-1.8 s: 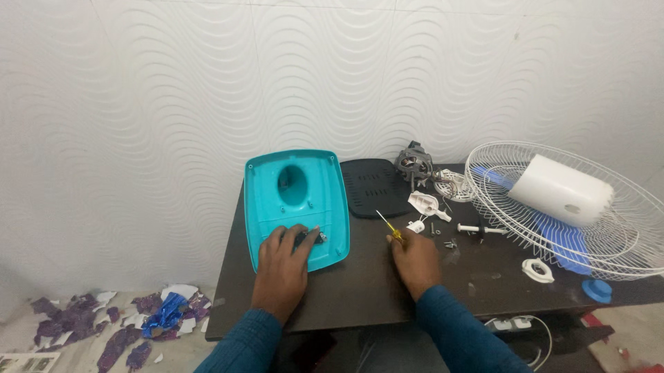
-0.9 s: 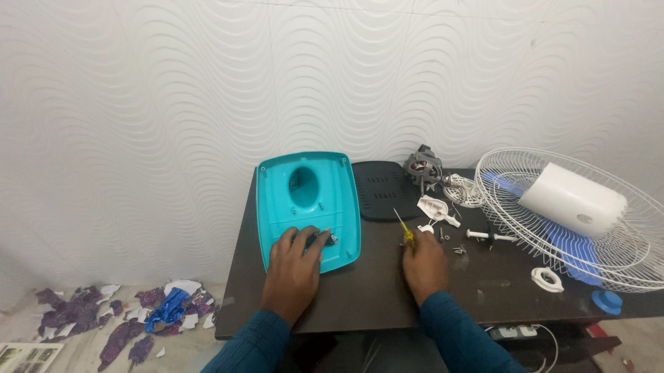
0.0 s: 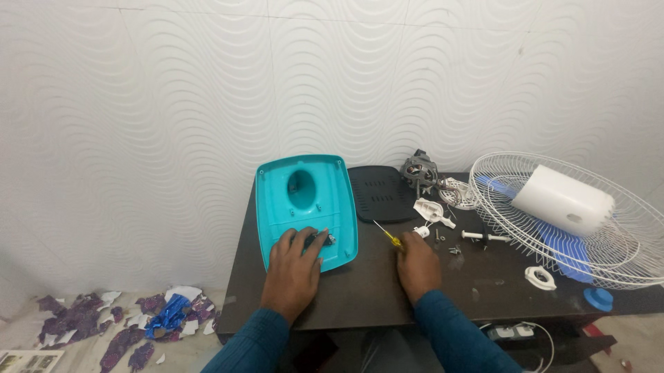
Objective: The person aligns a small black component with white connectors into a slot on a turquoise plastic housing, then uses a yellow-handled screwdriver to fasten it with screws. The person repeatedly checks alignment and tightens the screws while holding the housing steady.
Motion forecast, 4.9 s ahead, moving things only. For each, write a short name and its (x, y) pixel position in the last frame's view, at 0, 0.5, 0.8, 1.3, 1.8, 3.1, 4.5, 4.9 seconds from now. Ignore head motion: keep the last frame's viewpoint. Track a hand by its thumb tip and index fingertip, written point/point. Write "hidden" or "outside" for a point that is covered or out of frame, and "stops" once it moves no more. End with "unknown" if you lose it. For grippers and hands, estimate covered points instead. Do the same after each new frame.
yellow-handled screwdriver: (392, 238) (384, 243) (347, 240) (339, 236) (334, 237) (334, 233) (363, 249) (363, 256)
right hand: (402, 246)/(403, 240) (379, 248)/(378, 240) (345, 244)/(344, 239) (340, 242)/(342, 237) (340, 243)/(340, 238) (338, 240)/(344, 242) (365, 257)/(364, 246) (364, 263)/(367, 255)

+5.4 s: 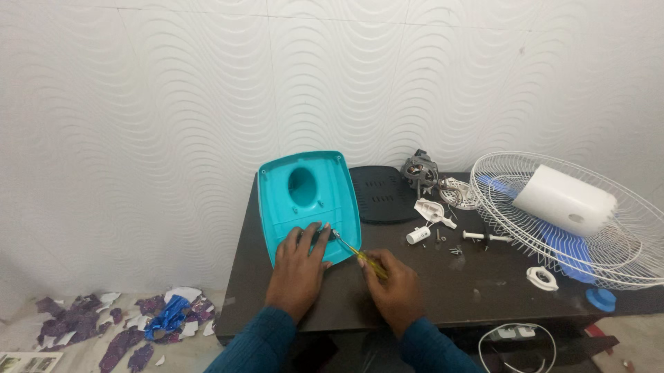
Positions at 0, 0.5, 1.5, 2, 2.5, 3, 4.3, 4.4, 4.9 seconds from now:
yellow-handled screwdriver: (362, 256) (363, 254) (353, 245) (356, 243) (359, 242) stops
left hand: (331, 262)/(324, 228) (331, 262)/(327, 226) (330, 264)/(325, 229) (329, 265)/(324, 230) (329, 264)/(325, 229) (328, 263)/(324, 228) (295, 233)/(288, 232) (296, 234)/(284, 228) (298, 235)/(286, 227)
right hand: (363, 263)/(366, 259) (365, 259)/(368, 252) (353, 247)/(368, 252) (350, 245)/(362, 243) (361, 247)/(372, 243) stops

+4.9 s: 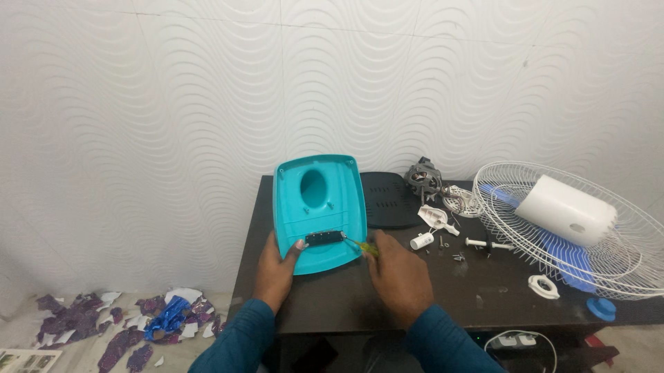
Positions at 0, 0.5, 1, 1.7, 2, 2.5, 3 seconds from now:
left hand: (302, 239)/(290, 230) (305, 244)/(263, 212) (306, 251)/(297, 236) (303, 251)/(295, 247) (306, 252)/(298, 243) (311, 251)/(300, 249) (316, 242)/(303, 241)

